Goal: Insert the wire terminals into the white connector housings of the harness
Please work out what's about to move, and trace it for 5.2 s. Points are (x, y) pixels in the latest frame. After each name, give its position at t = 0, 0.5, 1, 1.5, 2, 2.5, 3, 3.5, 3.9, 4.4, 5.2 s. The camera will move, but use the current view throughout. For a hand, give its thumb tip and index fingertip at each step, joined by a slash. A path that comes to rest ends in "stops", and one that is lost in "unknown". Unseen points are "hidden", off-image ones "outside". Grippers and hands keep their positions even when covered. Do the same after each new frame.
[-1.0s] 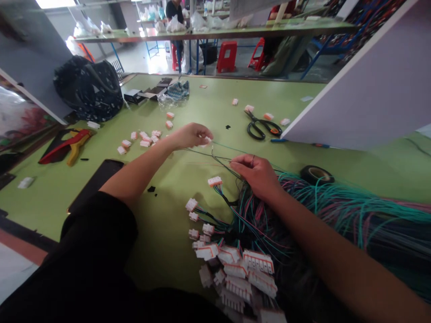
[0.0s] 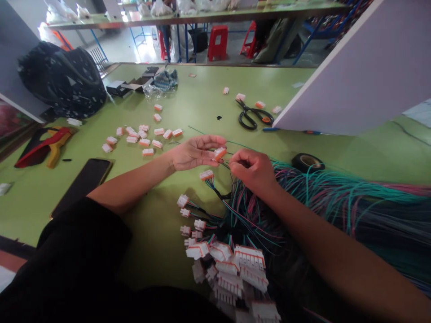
left hand: (214, 157)/(224, 144) (217, 159)/(224, 146) (221, 161)/(226, 148) (212, 150)/(217, 138) (216, 156)/(221, 144) (216, 159)/(220, 147) (216, 162)/(222, 148) (219, 161)/(224, 147) (220, 161)/(224, 149) (221, 164)/(222, 153) (220, 168)/(223, 156)
right hand: (232, 163)/(234, 169) (232, 164)/(233, 170) (229, 162)/(231, 168) (231, 154)/(229, 149) (225, 158)/(223, 160) (234, 156)/(229, 157) (235, 160)/(233, 166) (234, 160)/(233, 166) (235, 160)/(234, 166) (229, 163)/(227, 167) (226, 166)/(223, 170)

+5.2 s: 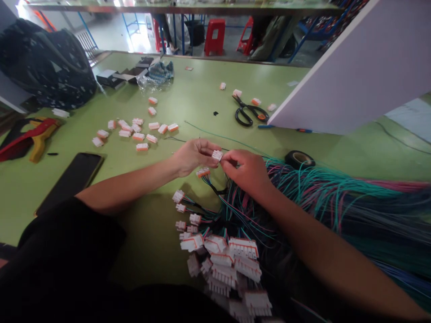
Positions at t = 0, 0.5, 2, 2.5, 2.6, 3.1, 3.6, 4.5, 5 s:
white connector housing with orange strip: (217, 155) (213, 167) (204, 159) (203, 160) (203, 160) (203, 161) (205, 174) (202, 165) (201, 162)
pink wire with terminal: hidden hidden hidden hidden hidden hidden (198, 153) (199, 142) (211, 161)
left hand: (217, 163)/(220, 152) (215, 173)/(218, 167) (207, 166)/(205, 157) (208, 166)/(205, 158) (207, 166)/(206, 157) (210, 168)/(204, 159) (208, 177)/(207, 172) (209, 174)/(204, 164) (206, 170)/(203, 161)
right hand: (223, 162)/(220, 166) (229, 157)/(225, 159) (220, 158)/(217, 161) (221, 157)/(219, 161) (221, 157)/(218, 161) (216, 162)/(214, 167) (222, 152)/(219, 156) (204, 143)/(196, 144) (217, 161)/(212, 163)

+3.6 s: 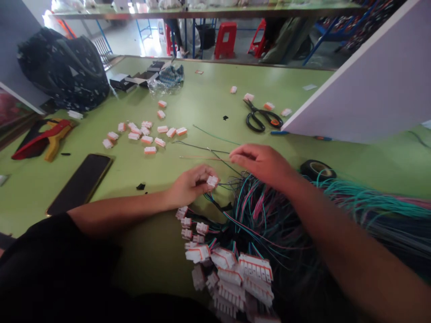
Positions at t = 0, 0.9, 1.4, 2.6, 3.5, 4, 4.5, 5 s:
white connector housing with orange strip: (213, 181) (210, 173) (209, 169) (211, 171) (212, 171) (214, 174) (214, 176) (213, 169)
black wire with terminal: (198, 147) (198, 147) (198, 147) (198, 147) (198, 147) (198, 147) (210, 147) (250, 146)
pink wire with terminal: (205, 159) (208, 149) (219, 168) (221, 170) (221, 171) (220, 172) hidden hidden
left hand: (215, 185)/(214, 180) (216, 182)/(212, 171) (214, 177)/(211, 167) (216, 178)/(214, 169) (216, 179)/(215, 168) (215, 178)/(217, 170) (214, 182)/(219, 175) (219, 177)/(216, 169)
right hand: (232, 159)/(228, 163) (213, 151)/(205, 151) (226, 168)/(220, 170) (228, 170)/(225, 175) (227, 170)/(225, 178) (222, 171)/(228, 181) (235, 150)/(232, 152) (235, 131)/(230, 122)

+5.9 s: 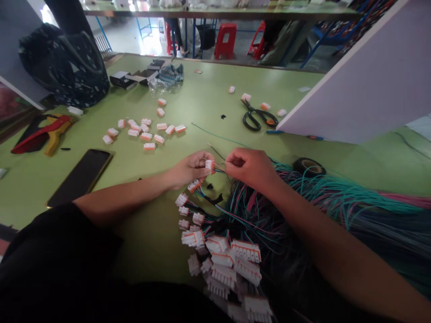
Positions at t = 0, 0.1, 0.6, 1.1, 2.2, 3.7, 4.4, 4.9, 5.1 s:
teal wire with terminal: (223, 138) (223, 138) (223, 138) (223, 138) (215, 137) (220, 166) stops
right hand: (228, 164)/(228, 167) (228, 165)/(229, 168) (227, 165)/(227, 170) (219, 169)/(219, 173) (216, 139)/(212, 139) (226, 165)/(224, 169) (224, 164)/(222, 171) (219, 164)/(219, 172) (219, 163)/(219, 171)

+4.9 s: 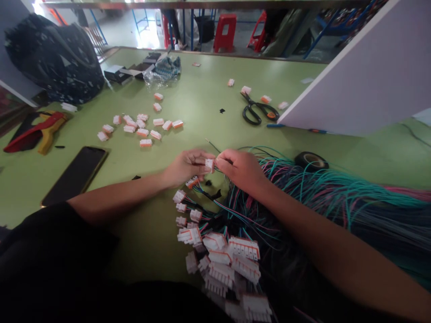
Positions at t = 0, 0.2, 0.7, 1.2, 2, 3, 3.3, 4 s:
white connector housing with orange strip: (209, 164) (209, 166) (210, 148) (209, 148) (206, 157) (205, 147) (208, 149) (202, 157)
left hand: (215, 171)/(214, 161) (215, 170)/(214, 162) (203, 154)/(205, 148) (197, 173)/(198, 174) (221, 173)/(219, 170) (224, 174)/(214, 181) (218, 172)/(208, 176) (218, 172)/(220, 175)
right hand: (218, 160)/(217, 168) (217, 158)/(217, 166) (222, 156)/(216, 150) (225, 156)/(222, 142) (225, 182)/(230, 183) (220, 177)/(229, 189) (223, 184)/(231, 197) (216, 193)/(224, 201)

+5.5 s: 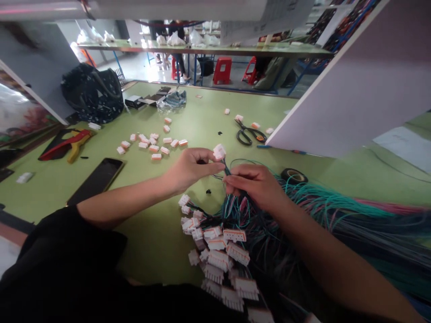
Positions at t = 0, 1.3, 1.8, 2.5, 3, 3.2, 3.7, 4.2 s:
white connector housing with orange strip: (220, 153) (238, 158) (233, 160) (233, 165) (232, 166) (225, 164) (225, 166) (235, 182)
blue-handled pick tool: (263, 146) (263, 146) (263, 146) (263, 146) (263, 146) (263, 146) (270, 142) (266, 175)
left hand: (223, 165)/(218, 170) (234, 172)/(227, 175) (231, 174)/(219, 178) (228, 178)/(227, 175) (226, 181)/(227, 178) (221, 178)/(237, 168) (229, 167)/(232, 171) (240, 195)/(242, 183)
right hand: (223, 177)/(229, 187) (239, 164)/(243, 161) (236, 166)/(239, 168) (239, 172)/(238, 170) (248, 157)/(242, 154) (267, 146)/(257, 144) (267, 144)/(262, 144) (253, 180)/(261, 175)

